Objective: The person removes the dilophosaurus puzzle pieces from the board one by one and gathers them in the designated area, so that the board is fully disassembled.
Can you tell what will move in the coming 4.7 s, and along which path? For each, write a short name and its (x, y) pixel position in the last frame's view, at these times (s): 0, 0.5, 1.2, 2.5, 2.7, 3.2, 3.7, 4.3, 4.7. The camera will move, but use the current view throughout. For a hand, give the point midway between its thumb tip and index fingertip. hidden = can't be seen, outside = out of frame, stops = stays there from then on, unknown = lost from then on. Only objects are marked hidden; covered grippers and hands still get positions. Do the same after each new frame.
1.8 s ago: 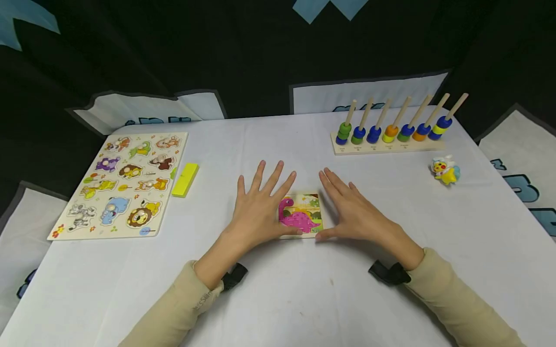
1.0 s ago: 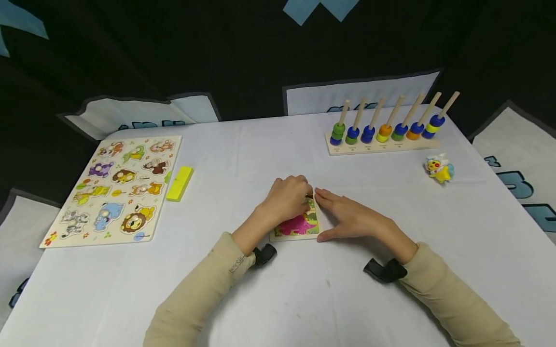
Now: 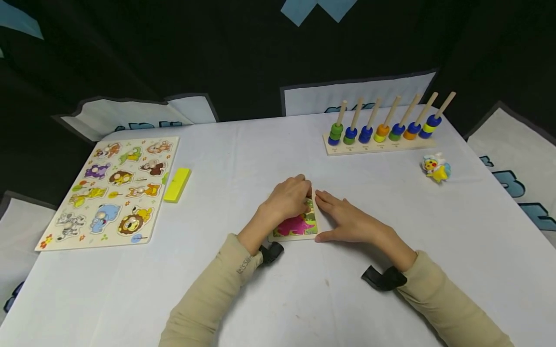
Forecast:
green and brown foliage puzzle piece: hidden (308, 201) (307, 199) (283, 185) (267, 190) (256, 200) (262, 202) stops
left hand: (302, 204) (302, 202) (303, 203) (280, 184) (265, 187) (254, 197) (261, 200) stops

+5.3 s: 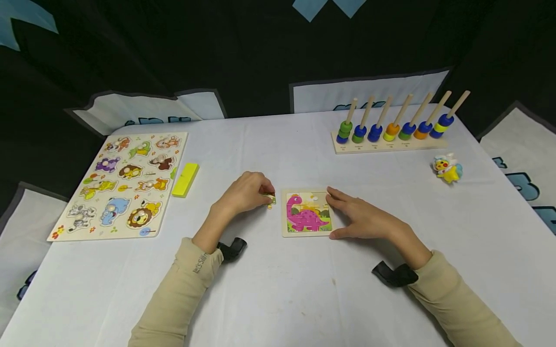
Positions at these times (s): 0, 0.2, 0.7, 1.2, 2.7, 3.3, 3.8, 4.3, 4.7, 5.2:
left hand: (266, 198) (266, 198) (267, 197) (274, 193) (302, 199) stops

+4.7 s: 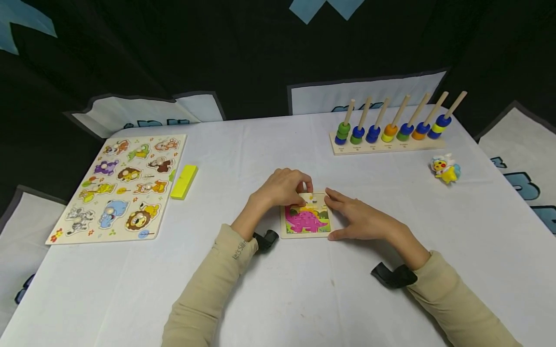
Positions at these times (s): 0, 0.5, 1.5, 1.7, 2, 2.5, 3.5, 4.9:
cream puzzle piece with pink tab: (307, 197) (307, 197) (307, 190) (308, 185) (299, 178) (254, 173) (246, 202) (244, 203)
left hand: (301, 199) (299, 201) (305, 188) (304, 185) (291, 179) (246, 172) (239, 200) (237, 202)

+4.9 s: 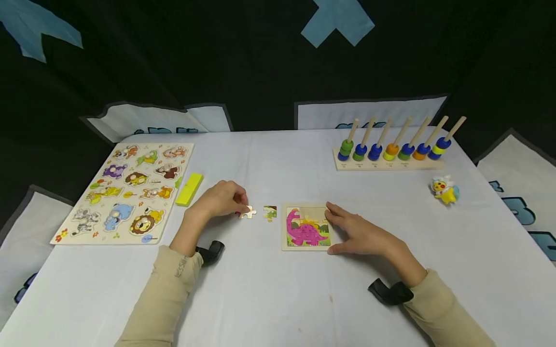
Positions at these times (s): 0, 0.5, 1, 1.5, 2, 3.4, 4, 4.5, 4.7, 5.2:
left hand: (240, 211) (241, 209) (242, 209) (242, 209) (245, 213) (287, 216) (288, 214) (294, 212) (292, 209) (285, 203)

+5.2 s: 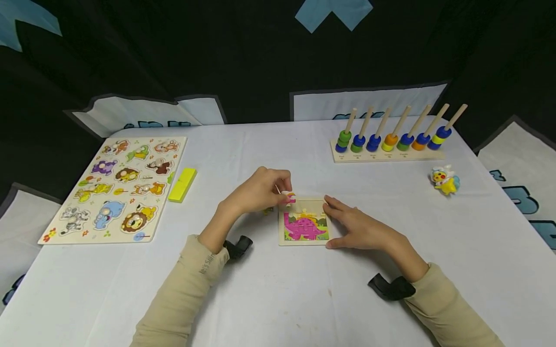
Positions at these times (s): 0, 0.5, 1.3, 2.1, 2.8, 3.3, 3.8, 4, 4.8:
pink dinosaur head puzzle piece: (288, 199) (271, 181) (216, 186) (215, 209) stops
left hand: (282, 197) (266, 179) (213, 181) (213, 207) (210, 208) (212, 208) (213, 207) (217, 206) (302, 219)

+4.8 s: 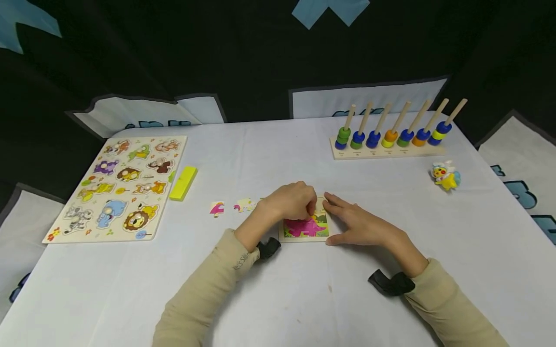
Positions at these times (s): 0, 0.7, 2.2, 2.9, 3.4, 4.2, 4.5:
green and yellow puzzle piece: (321, 218) (321, 218) (324, 214) (324, 203) (287, 189) (269, 226) (269, 226)
left hand: (302, 216) (308, 217) (309, 218) (315, 204) (283, 185) (262, 223) (263, 222)

